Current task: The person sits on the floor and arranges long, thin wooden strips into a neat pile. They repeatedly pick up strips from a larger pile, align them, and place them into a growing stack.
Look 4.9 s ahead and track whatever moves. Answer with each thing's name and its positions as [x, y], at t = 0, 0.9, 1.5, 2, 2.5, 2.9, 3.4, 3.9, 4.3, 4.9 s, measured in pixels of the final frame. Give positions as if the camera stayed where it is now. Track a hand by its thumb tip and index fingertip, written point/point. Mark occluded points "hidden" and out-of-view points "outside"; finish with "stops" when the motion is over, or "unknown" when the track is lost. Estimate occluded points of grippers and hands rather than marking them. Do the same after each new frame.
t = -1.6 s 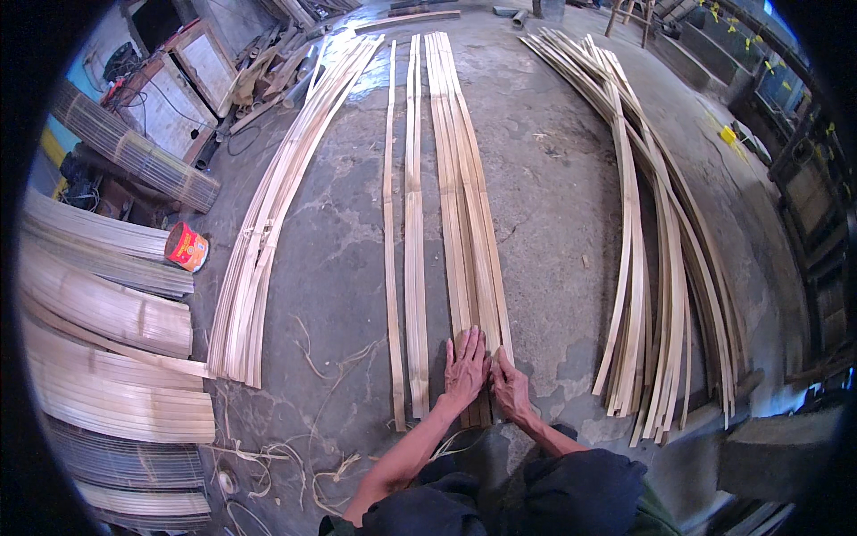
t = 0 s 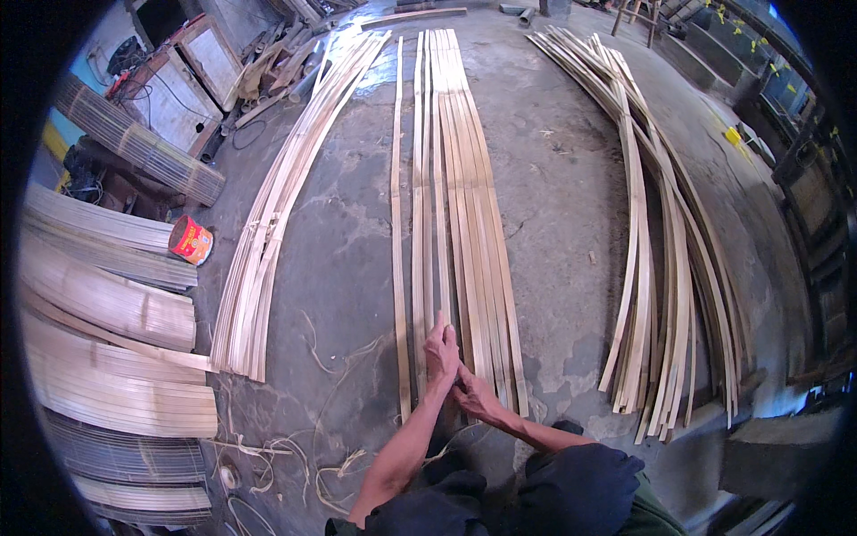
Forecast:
long thin bamboo strip: [439, 217] [449, 219] [454, 222] [450, 240] [450, 240] [450, 240] [452, 235] stops
left hand: [452, 329]/[442, 314] [458, 329]/[449, 316] [464, 334]/[454, 315] [459, 331]/[453, 315] [465, 338]/[449, 318] [464, 338]/[452, 321] [461, 337]/[451, 321] [461, 336]/[457, 331] [460, 336]/[456, 331] [471, 334]/[455, 319]
right hand: [453, 385]/[457, 353] [465, 386]/[460, 366] [471, 389]/[468, 363] [501, 362]/[500, 352] [483, 393]/[477, 374] [468, 403]/[474, 380] [471, 380]/[473, 376] [467, 388]/[465, 370] [467, 388]/[466, 368] [474, 389]/[476, 360]

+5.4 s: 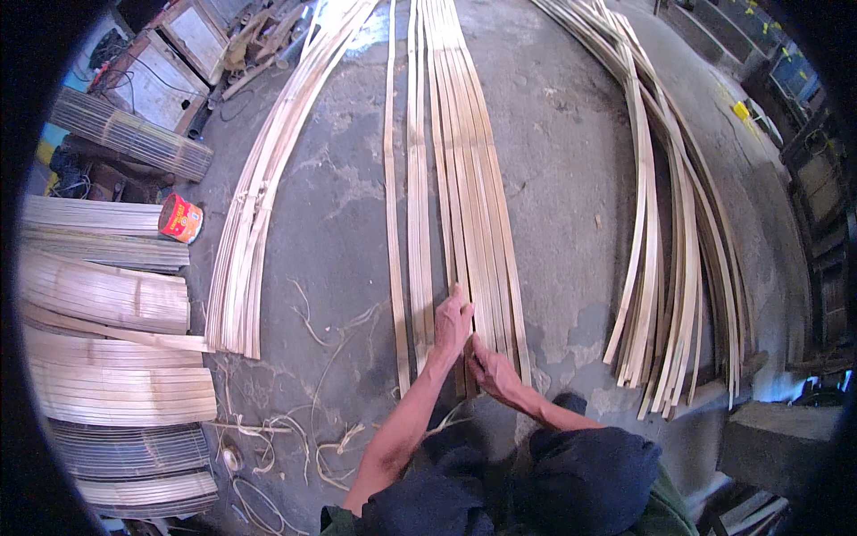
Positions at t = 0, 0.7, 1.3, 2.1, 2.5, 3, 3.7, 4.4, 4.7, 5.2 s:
long thin bamboo strip: [412, 188] [412, 188] [412, 188] [412, 188] [388, 187] [421, 194] [412, 196] [411, 207] [406, 193] [411, 179]
long thin bamboo strip: [423, 188] [423, 188] [423, 188] [423, 188] [403, 184] [436, 191] [431, 191] [439, 195] [435, 183] [435, 183]
left hand: [471, 307]/[457, 284] [461, 303]/[447, 285] [461, 299]/[448, 280] [438, 305]/[429, 287] [430, 304]/[416, 289] [443, 303]/[429, 294] [444, 306]/[430, 297] [440, 307]/[420, 285] [442, 312]/[422, 292] [442, 303]/[423, 284]
right hand: [472, 360]/[474, 334] [470, 365]/[478, 327] [467, 363]/[477, 326] [469, 366]/[468, 343] [454, 375]/[452, 358] [452, 367]/[448, 368] [458, 373]/[455, 360] [463, 385]/[458, 356] stops

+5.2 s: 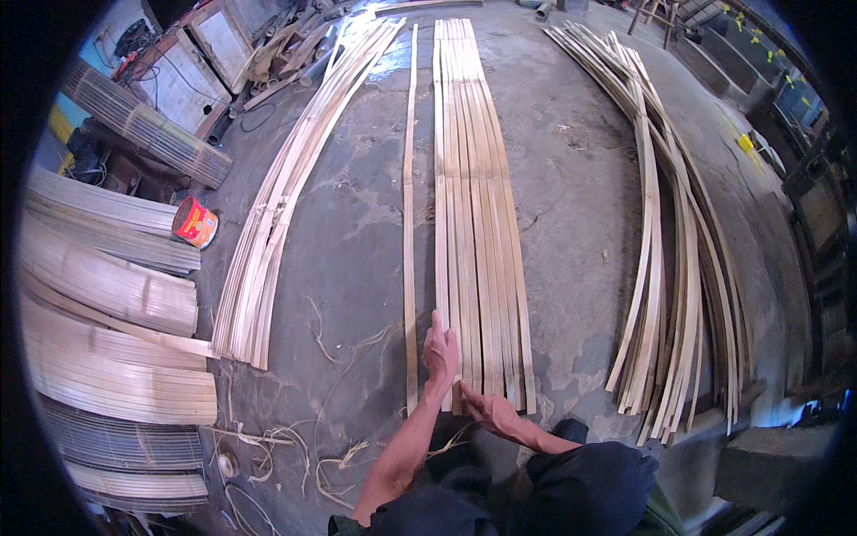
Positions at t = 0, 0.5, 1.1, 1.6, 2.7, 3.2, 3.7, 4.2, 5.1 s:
long thin bamboo strip: [408, 210] [408, 210] [408, 210] [408, 210] [408, 210] [408, 216] [419, 217] [499, 192] [508, 207]
long thin bamboo strip: [441, 210] [442, 210] [462, 211] [524, 215] [525, 226] [539, 211] [550, 208] stops
left hand: [451, 330]/[433, 311] [451, 330]/[434, 313] [470, 320]/[450, 300] [523, 338]/[514, 311] [524, 362]/[520, 332] [413, 328]/[396, 317] [425, 313]/[420, 309] [522, 318]/[513, 307] [510, 326]/[506, 310]
right hand: [468, 406]/[462, 382] [470, 406]/[462, 380] [484, 386]/[476, 368] [536, 364]/[542, 347] [530, 377]/[542, 356] [553, 369]/[567, 350] [564, 359]/[575, 337] [530, 362]/[537, 341] [528, 368]/[536, 345]

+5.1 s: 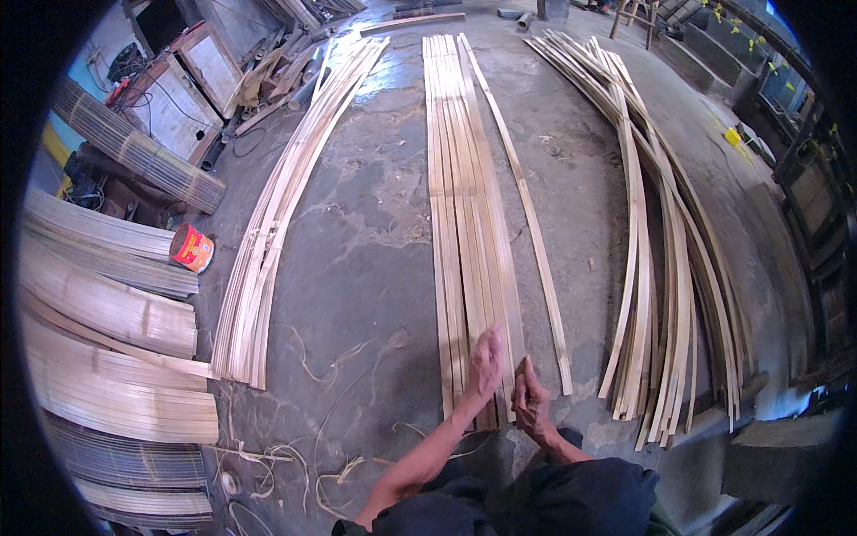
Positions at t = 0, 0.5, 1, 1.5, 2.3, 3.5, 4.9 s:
long thin bamboo strip: [487, 222] [414, 228] [435, 233] [429, 231] [429, 231] [429, 231] [435, 233]
long thin bamboo strip: [532, 218] [532, 218] [532, 218] [529, 222] [504, 217] [418, 231] [387, 233]
left hand: [498, 339]/[495, 323] [430, 318]/[416, 304] [438, 332]/[424, 316] [443, 332]/[428, 314] [505, 316]/[501, 301] [432, 341]/[415, 327] [435, 330]/[436, 330]
right hand: [519, 379]/[526, 356] [457, 401]/[451, 388] [495, 383]/[489, 373] [557, 355]/[568, 339] [525, 361]/[525, 350] [473, 405]/[467, 398] [470, 390]/[465, 378]

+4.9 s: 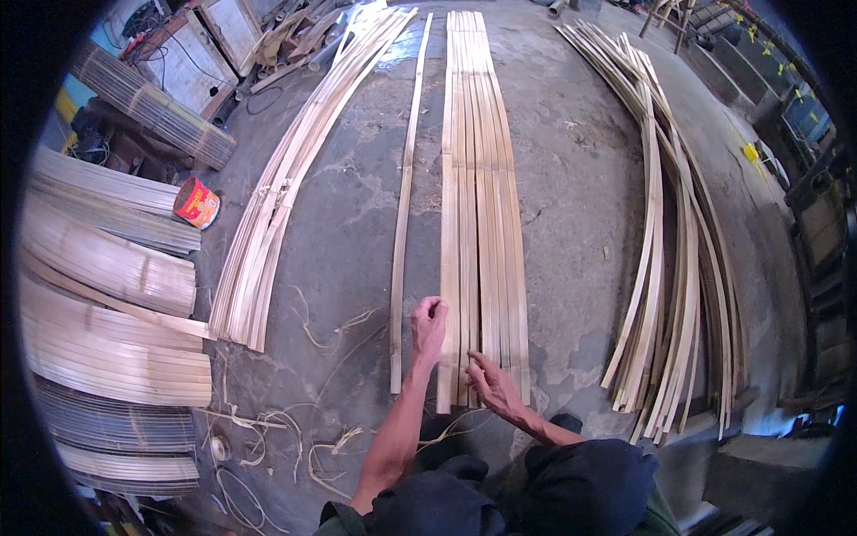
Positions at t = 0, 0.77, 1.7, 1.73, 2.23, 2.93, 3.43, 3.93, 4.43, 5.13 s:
long thin bamboo strip: [403, 204] [403, 204] [403, 204] [403, 204] [403, 204] [396, 198] [415, 200] [426, 200] [415, 194] [490, 198]
left hand: [439, 302]/[440, 302] [443, 300]/[434, 301] [433, 303]/[429, 298] [433, 303]/[429, 299] [444, 307]/[434, 298] [398, 314]/[380, 303] [420, 315]/[407, 302] [428, 315]/[417, 304] [413, 305]/[405, 302] [494, 312]/[490, 314]
right hand: [471, 367]/[467, 354] [460, 342]/[467, 327] [449, 354]/[461, 331] [449, 355]/[461, 332] [446, 355]/[456, 331] [450, 383]/[449, 365] [452, 388]/[449, 378] [451, 389]/[448, 378] [448, 384]/[444, 375] [505, 362]/[494, 352]

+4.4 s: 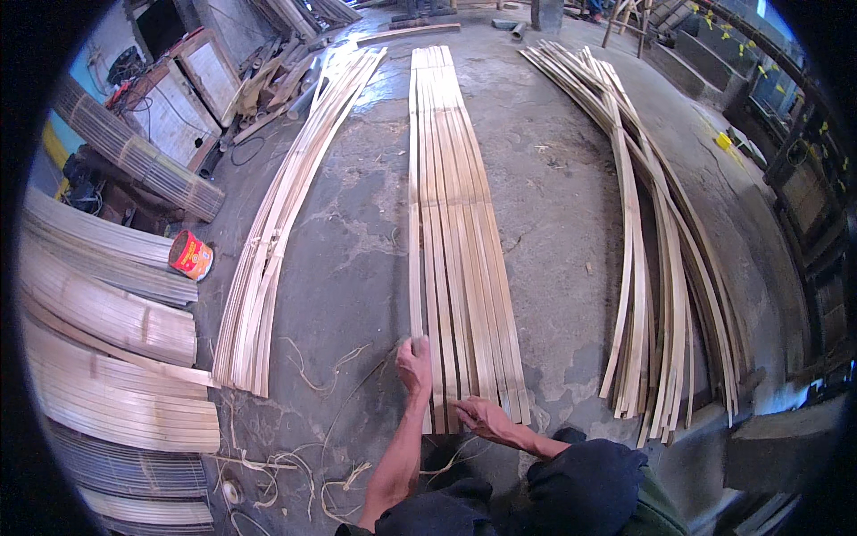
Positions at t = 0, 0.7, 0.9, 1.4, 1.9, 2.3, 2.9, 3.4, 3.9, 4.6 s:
long thin bamboo strip: [415, 236] [483, 234] [499, 236] [502, 237] [501, 239] [505, 249] [509, 252] [507, 237] [507, 238] [514, 237]
left hand: [421, 340]/[413, 338] [498, 340]/[494, 343] [513, 344]/[507, 344] [502, 365]/[499, 341] [504, 364]/[499, 340] [502, 363]/[499, 340] [503, 364]/[498, 339] [522, 351]/[505, 331] [523, 352]/[506, 331] [520, 340]/[517, 336]
right hand: [460, 412]/[455, 404] [512, 387]/[501, 379] [521, 387]/[516, 381] [517, 383]/[523, 365] [515, 387]/[522, 366] [520, 387]/[528, 365] [525, 386]/[541, 365] [514, 390]/[532, 389] [516, 387]/[533, 386] [531, 389]/[538, 380]

